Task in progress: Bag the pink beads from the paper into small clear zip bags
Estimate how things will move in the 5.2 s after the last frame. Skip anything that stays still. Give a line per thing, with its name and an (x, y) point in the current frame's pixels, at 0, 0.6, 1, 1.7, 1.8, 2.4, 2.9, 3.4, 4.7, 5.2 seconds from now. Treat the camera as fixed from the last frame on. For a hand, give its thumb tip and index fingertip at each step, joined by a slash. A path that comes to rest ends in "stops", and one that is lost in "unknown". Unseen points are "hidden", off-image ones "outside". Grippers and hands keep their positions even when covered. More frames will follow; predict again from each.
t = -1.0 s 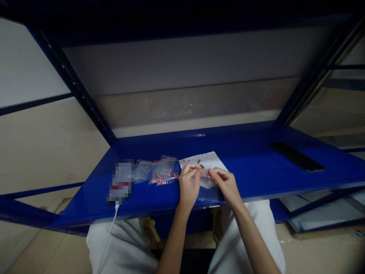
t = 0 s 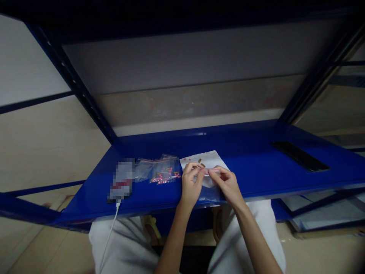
small clear zip bag: (209, 186) (210, 187) (209, 184) (206, 182) (197, 175) (144, 166) (144, 169) stops
small clear zip bag: hidden hidden hidden hidden hidden hidden hidden (168, 162) (199, 184) (200, 185)
left hand: (204, 169)/(208, 174) (204, 170)/(208, 172) (201, 167)/(206, 170) (200, 168)/(207, 169) (185, 162)/(191, 161) (143, 159)/(140, 152) (182, 171)/(177, 163) (170, 165)/(174, 160) (199, 175)/(196, 189) (198, 176)/(198, 188)
right hand: (209, 172)/(211, 177) (210, 171)/(215, 180) (211, 169)/(211, 176) (210, 170)/(211, 175) (211, 170)/(209, 171) (210, 170)/(208, 172) (209, 170)/(207, 174) (208, 171)/(207, 175) (199, 181)/(200, 182) (200, 183)/(201, 183)

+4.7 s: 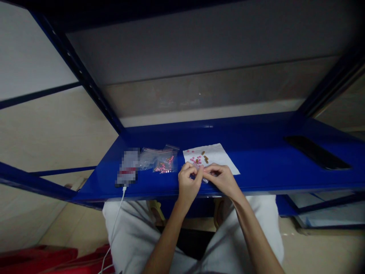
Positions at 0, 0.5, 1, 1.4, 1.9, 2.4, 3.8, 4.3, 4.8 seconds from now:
small clear zip bag: (200, 175) (202, 176) (201, 177) (201, 175) (200, 177) (198, 174) (197, 190) (194, 195) (211, 180)
left hand: (201, 167)/(197, 180) (200, 168)/(199, 179) (199, 169)/(196, 179) (197, 167)/(199, 177) (195, 171)/(197, 177) (199, 173)/(201, 179) (196, 193)/(199, 196) (203, 220)/(209, 222) (209, 193)/(206, 208)
right hand: (201, 172)/(201, 174) (201, 174)/(203, 175) (201, 174)/(201, 175) (201, 173)/(202, 174) (200, 174)/(199, 175) (202, 173)/(200, 174) (203, 197)/(201, 180) (202, 200)/(192, 178) (227, 174)/(207, 170)

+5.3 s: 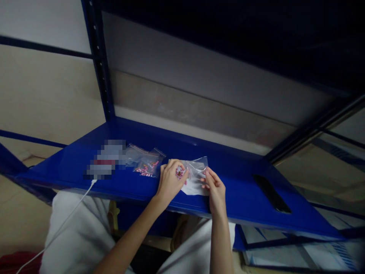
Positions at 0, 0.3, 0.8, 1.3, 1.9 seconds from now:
left hand: (186, 171)/(184, 171) (185, 174)/(186, 168) (183, 173)/(187, 172) (183, 173)/(187, 169) (162, 182)/(162, 176)

